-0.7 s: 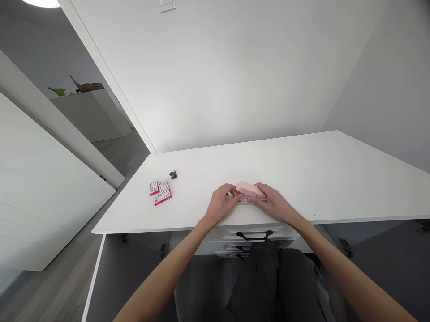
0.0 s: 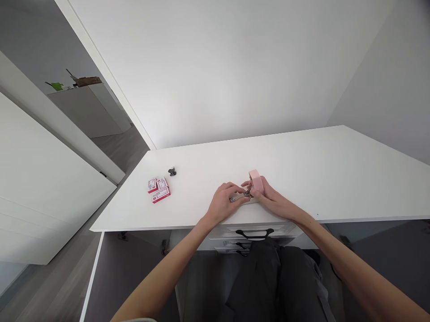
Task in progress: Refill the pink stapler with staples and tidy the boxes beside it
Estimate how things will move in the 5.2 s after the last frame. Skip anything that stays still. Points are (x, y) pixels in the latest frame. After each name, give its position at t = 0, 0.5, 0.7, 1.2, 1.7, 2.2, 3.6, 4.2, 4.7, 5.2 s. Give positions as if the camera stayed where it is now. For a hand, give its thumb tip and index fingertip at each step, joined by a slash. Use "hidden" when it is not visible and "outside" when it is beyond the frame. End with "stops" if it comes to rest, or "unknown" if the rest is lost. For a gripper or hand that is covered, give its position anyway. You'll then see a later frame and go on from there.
red and white staple box: (161, 195) (161, 195) (161, 195) (161, 195) (161, 195) (168, 199) (219, 206) (223, 197) (225, 196) (231, 195)
left hand: (249, 199)/(248, 195) (245, 195)/(244, 193) (238, 190)/(239, 189) (231, 187)/(233, 182) (187, 191)/(183, 183) (170, 203)/(164, 195) (221, 216)/(216, 197) (212, 204)/(215, 198) (214, 204)/(216, 196) (214, 208)/(216, 201)
right hand: (251, 190)/(247, 185) (264, 179)/(262, 181) (265, 178)/(269, 171) (271, 174)/(270, 171) (272, 176)/(271, 175) (285, 178)/(284, 175) (230, 208)/(225, 207) (238, 200)/(235, 201) (238, 200)/(237, 201) (241, 197)/(240, 197)

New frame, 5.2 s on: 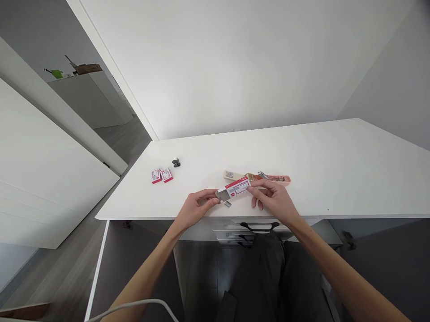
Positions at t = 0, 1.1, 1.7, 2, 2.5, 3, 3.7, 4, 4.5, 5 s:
pink stapler: (258, 178) (258, 178) (258, 178) (258, 178) (258, 178) (257, 179) (251, 179) stops
red and white staple box: (238, 186) (226, 191) (177, 184) stops
small strip of metal staples: (228, 204) (228, 204) (228, 204) (228, 204) (230, 193) (235, 185) hidden hidden hidden hidden
left hand: (220, 199)/(221, 192) (219, 196)/(219, 195) (182, 190)/(178, 182) (226, 208)/(229, 198) (231, 191)/(231, 189) (248, 187)/(236, 176) (233, 196)/(232, 179) stops
right hand: (248, 188)/(247, 189) (240, 200)/(236, 185) (242, 199)/(240, 191) (242, 199)/(241, 195) (241, 198)/(237, 191) (245, 186)/(244, 184) (267, 171)/(266, 172) (259, 171)/(260, 173) stops

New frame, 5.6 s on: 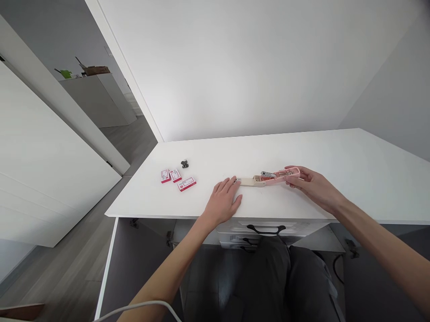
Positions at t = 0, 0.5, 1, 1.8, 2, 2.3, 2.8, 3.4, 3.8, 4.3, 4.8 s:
pink stapler: (263, 179) (260, 178) (252, 176) (236, 178) (237, 180) (248, 180) (270, 173) (269, 174) (269, 173) stops
red and white staple box: (187, 183) (187, 183) (187, 183) (187, 183) (187, 183) (187, 183) (200, 181) (250, 178) (265, 179) stops
left hand: (240, 196)/(242, 183) (240, 196)/(242, 183) (240, 196)/(241, 184) (238, 196)/(229, 171) (236, 196)/(226, 171) (217, 189)/(214, 174) (203, 191)/(198, 177) (253, 192)/(252, 175) (251, 193)/(253, 172) (181, 176)/(172, 163) (181, 178)/(173, 166)
right hand: (284, 176)/(282, 172) (265, 168)/(268, 167) (247, 172)/(259, 174) (234, 179)/(242, 184) (240, 182)/(239, 180) (255, 184)/(257, 182) (271, 182)/(277, 178) (264, 189)/(271, 179) (265, 189)/(271, 177) (279, 174)/(278, 175) (278, 174)/(277, 176)

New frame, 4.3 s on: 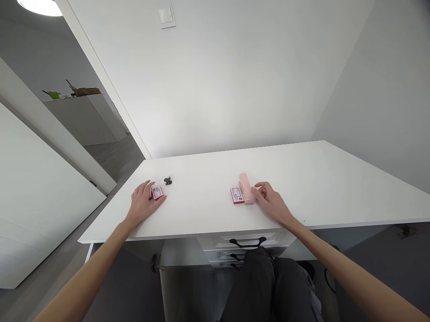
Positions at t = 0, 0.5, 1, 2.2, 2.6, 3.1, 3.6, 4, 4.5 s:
pair of red and white staple boxes: (156, 192) (156, 195) (202, 196) (238, 189) stops
left hand: (164, 195)/(156, 183) (164, 198)/(157, 186) (211, 204)/(204, 182) (232, 183)/(227, 175) (237, 184)/(231, 177) (237, 184)/(232, 178) (237, 186)/(232, 181) (231, 183)/(228, 180) (170, 181)/(167, 175)

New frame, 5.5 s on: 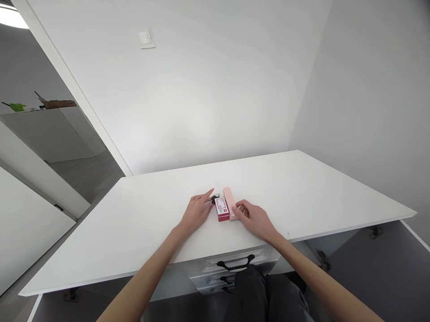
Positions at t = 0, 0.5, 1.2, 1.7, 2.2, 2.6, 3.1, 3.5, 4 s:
pink stapler: (229, 201) (229, 201) (229, 201) (229, 201) (230, 204) (237, 201) (247, 198) (251, 197) (268, 193)
red and white staple box: (223, 218) (223, 218) (223, 218) (223, 218) (228, 221) (235, 217) (244, 214) (248, 212) (266, 208)
pair of red and white staple boxes: (222, 207) (222, 207) (222, 207) (222, 207) (223, 209) (230, 206) (239, 202) (244, 201) (261, 198)
black binder clips: (214, 199) (220, 197) (220, 197) (220, 197) (220, 199) (225, 196) (234, 192) (238, 190) (253, 188)
left hand: (211, 205)/(215, 190) (205, 212)/(212, 190) (165, 209)/(166, 200) (157, 212)/(160, 202) stops
right hand: (234, 207)/(236, 211) (234, 207)/(236, 211) (241, 204)/(243, 205) (181, 226)/(189, 208) (193, 211)/(203, 197) (200, 208)/(209, 194) (210, 202)/(219, 191) (214, 199)/(223, 189) (230, 196)/(237, 186)

